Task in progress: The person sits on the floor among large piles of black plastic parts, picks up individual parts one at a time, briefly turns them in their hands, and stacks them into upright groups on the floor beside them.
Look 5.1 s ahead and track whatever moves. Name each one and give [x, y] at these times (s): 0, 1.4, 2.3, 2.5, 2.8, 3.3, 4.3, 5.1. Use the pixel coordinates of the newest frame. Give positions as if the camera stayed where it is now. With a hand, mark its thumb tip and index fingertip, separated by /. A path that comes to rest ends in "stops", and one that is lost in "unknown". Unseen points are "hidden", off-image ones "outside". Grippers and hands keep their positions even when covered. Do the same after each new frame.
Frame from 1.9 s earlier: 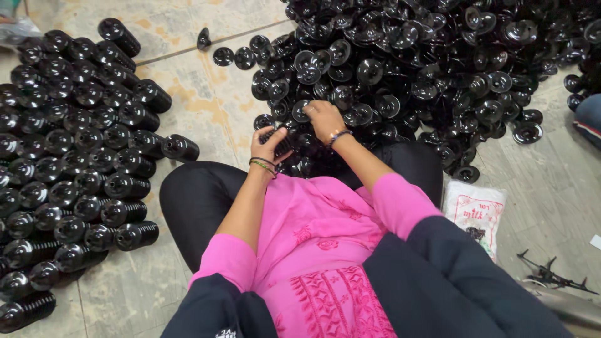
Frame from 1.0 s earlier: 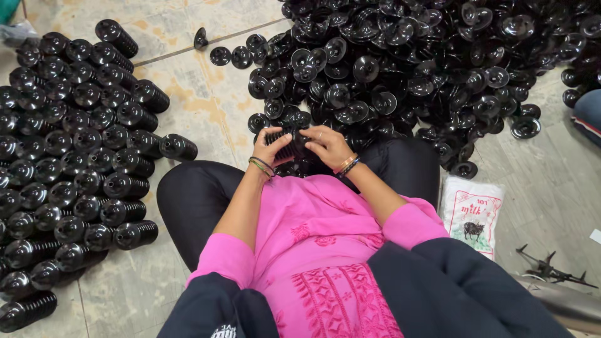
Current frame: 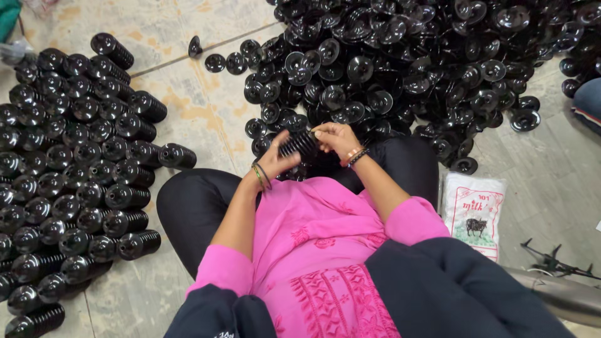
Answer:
stack of black plastic discs: [299, 146] [202, 117] stops
stack of black plastic discs: hidden hidden hidden hidden [290, 150] [292, 156] [283, 155] [299, 158]
left hand: [298, 157]/[286, 131] [260, 132]/[240, 127] [277, 124]/[271, 133] [277, 135]/[269, 135] [286, 153]/[281, 140] [284, 153]/[279, 140] [283, 139]/[278, 135] [293, 140]/[300, 141]
right hand: [317, 133]/[313, 131] [289, 142]/[284, 141] [328, 131]/[327, 127] [319, 136]/[318, 132] [306, 151]/[303, 146] [305, 156]/[303, 151] [370, 129]/[365, 112] [312, 158]/[307, 144]

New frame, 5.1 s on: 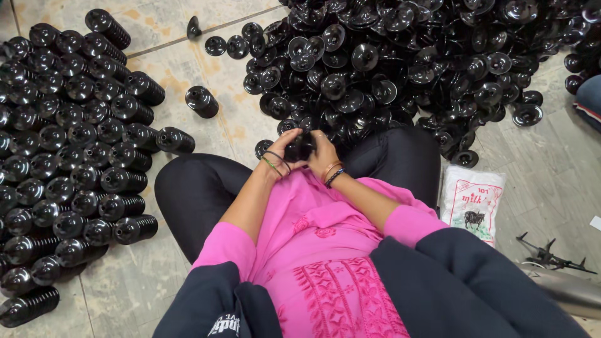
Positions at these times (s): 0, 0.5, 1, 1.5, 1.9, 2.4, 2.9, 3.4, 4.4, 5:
left hand: [294, 129]/[301, 130] [279, 124]/[294, 134] [298, 130]/[295, 133] [278, 124]/[296, 128] [272, 127]/[294, 130] [286, 127]/[296, 132] [284, 127]/[290, 128] [288, 130]/[296, 134] [285, 126]/[299, 127] [288, 122]/[287, 130]
right hand: [312, 148]/[307, 133] [307, 150]/[304, 139] [310, 146]/[310, 140] [309, 147]/[307, 142] [304, 148]/[303, 142] [306, 148]/[304, 142] [311, 143]/[310, 138] [310, 147]/[308, 143] [308, 146]/[306, 141] [339, 106]/[343, 92]

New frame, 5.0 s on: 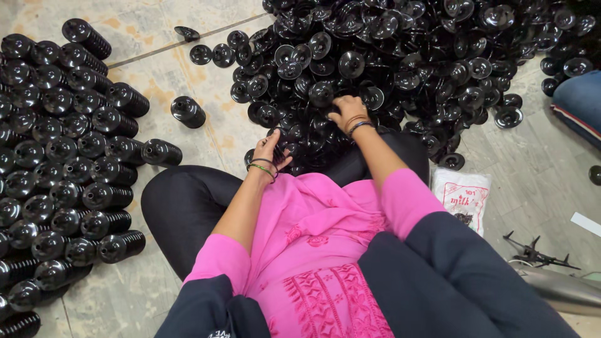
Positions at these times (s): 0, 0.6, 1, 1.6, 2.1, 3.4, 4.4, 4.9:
left hand: [277, 129]/[276, 137] [293, 145]/[289, 139] [288, 137]/[278, 135] [283, 131]/[283, 136] [280, 130]/[287, 132] [285, 137]/[280, 136] [280, 133]/[277, 129] [271, 128]/[264, 125]
right hand: [327, 111]/[331, 98] [297, 147]/[296, 148] [322, 121]/[320, 109] [317, 114]/[326, 111] [298, 150]/[295, 136] [295, 153]/[292, 138] [306, 138]/[303, 127] [297, 142]/[296, 134]

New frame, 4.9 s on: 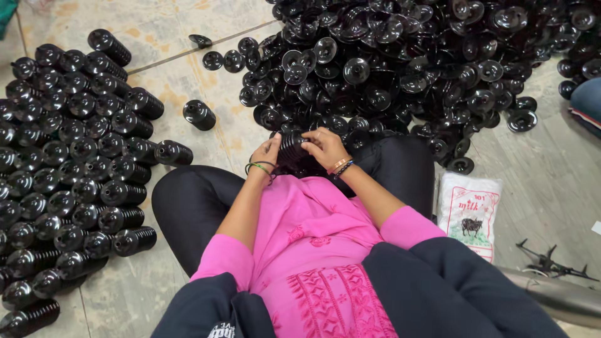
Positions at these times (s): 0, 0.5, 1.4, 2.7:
stack of black plastic discs: [291, 146] [228, 129] [212, 131] [212, 131]
black plastic disc: hidden hidden [284, 131] [271, 141]
left hand: [279, 131]/[273, 129] [227, 110]/[218, 119] [269, 141]/[267, 144] [276, 125]/[270, 126]
right hand: [304, 145]/[304, 137] [321, 130]/[322, 119] [285, 131]/[284, 128] [276, 133]/[276, 135]

